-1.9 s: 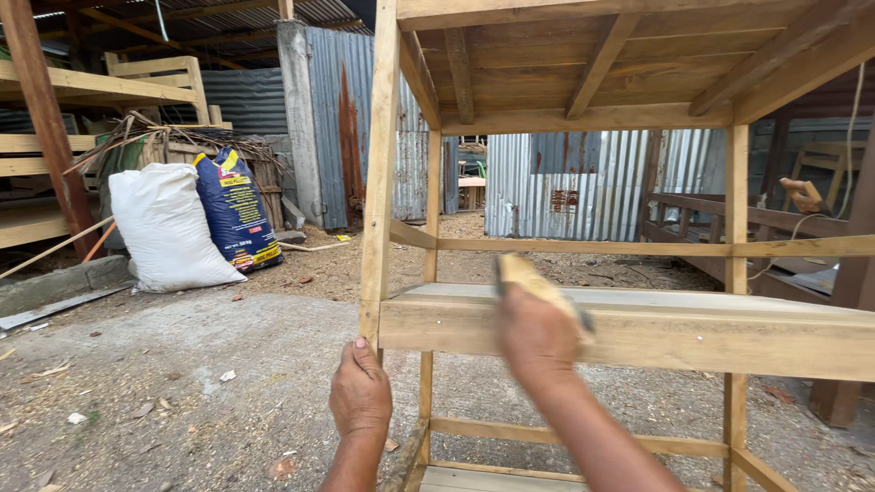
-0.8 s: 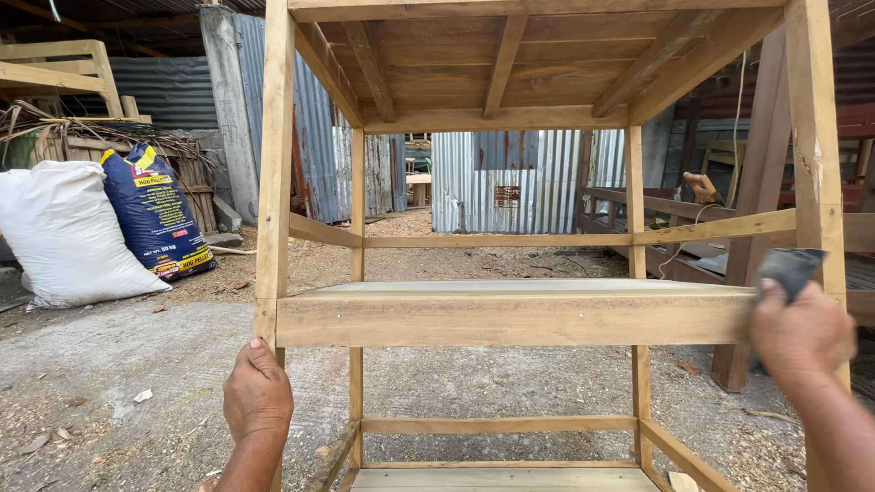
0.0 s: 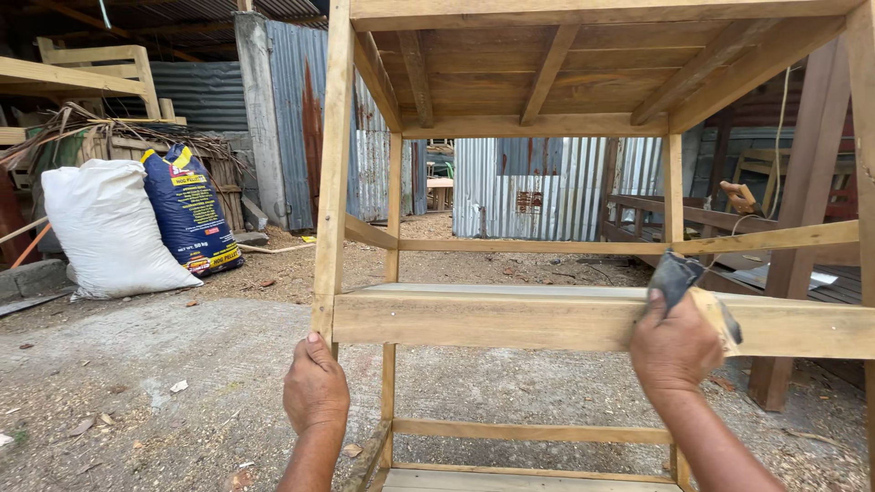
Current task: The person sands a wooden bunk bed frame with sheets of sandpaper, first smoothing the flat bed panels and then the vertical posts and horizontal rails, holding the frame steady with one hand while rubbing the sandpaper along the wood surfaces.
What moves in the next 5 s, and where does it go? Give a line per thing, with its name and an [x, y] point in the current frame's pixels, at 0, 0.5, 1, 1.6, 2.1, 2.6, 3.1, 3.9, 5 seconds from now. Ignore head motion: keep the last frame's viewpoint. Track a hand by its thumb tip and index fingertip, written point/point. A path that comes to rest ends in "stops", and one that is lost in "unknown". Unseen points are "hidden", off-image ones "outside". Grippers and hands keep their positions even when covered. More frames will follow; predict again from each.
folded tan and dark gray sandpaper: [694, 298] [494, 287] [453, 287] [814, 299] [757, 304] [394, 286] [654, 302] [467, 310] [393, 324]
left hand: [313, 330]/[322, 351] [320, 334]/[329, 349] [318, 334]/[326, 348] [310, 339]/[317, 353] [315, 337]/[321, 353] [318, 334]/[329, 348] [318, 343]/[328, 355] [323, 344]/[332, 358] [370, 318]/[376, 302]
right hand: [654, 286]/[656, 305] [452, 292]/[461, 304] [422, 297]/[426, 303] [783, 294]/[793, 312] [725, 290]/[723, 315] [368, 302]/[368, 307] [619, 310]/[629, 316] [437, 339]/[442, 324] [392, 292]/[387, 294]

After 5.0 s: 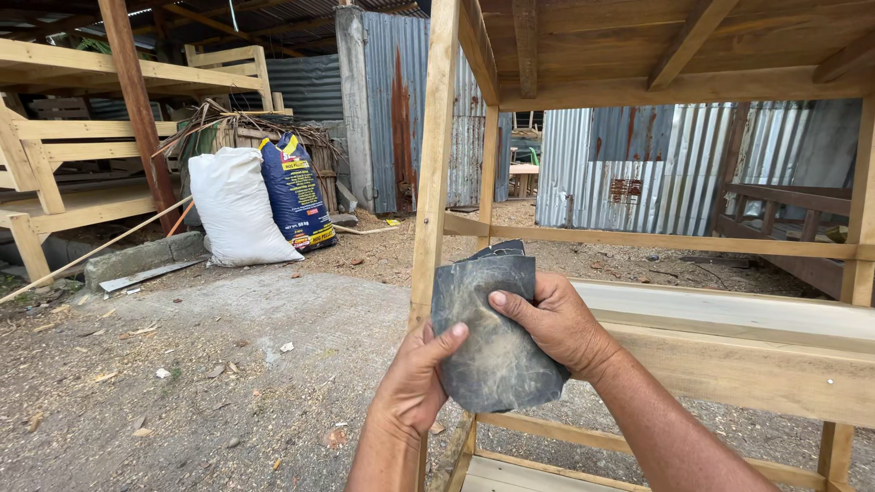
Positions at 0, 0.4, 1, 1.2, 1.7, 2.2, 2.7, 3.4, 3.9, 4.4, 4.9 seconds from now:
folded tan and dark gray sandpaper: [492, 332] [411, 294] [404, 391] [399, 406] [409, 429] [410, 450] [401, 485] [412, 417] [422, 433] [453, 438] [481, 452]
left hand: [467, 324]/[472, 303] [418, 347]/[415, 330] [430, 418]/[416, 364] [404, 445]/[398, 379] [449, 436]/[424, 385] [425, 474]/[452, 411] outside/[436, 463] [445, 465]/[442, 416] [457, 473]/[454, 427] [477, 473]/[485, 421] [506, 491]/[510, 443]
right hand: [493, 295]/[485, 295] [491, 292]/[489, 283] [512, 312]/[548, 317] [514, 309]/[551, 323] [513, 296]/[545, 306] [512, 300]/[543, 291] [441, 344]/[454, 271] [442, 345]/[409, 310] [453, 347]/[419, 309] [483, 326]/[452, 299] [511, 311]/[487, 280]

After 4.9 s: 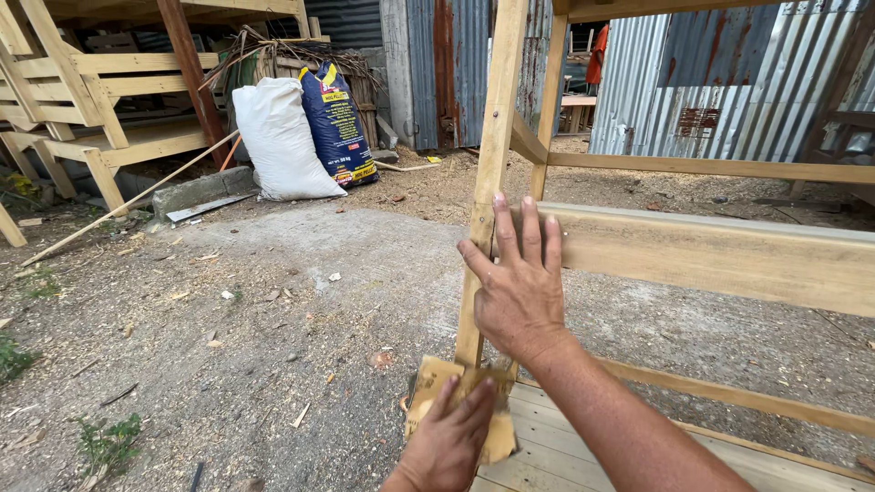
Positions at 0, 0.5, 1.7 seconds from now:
folded tan and dark gray sandpaper: [459, 407] [508, 388] [602, 307]
left hand: [480, 445]/[489, 401] [518, 420]/[539, 377] [618, 314]/[622, 338]
right hand: [488, 276]/[464, 243] [509, 249]/[516, 272] [646, 186]/[648, 192]

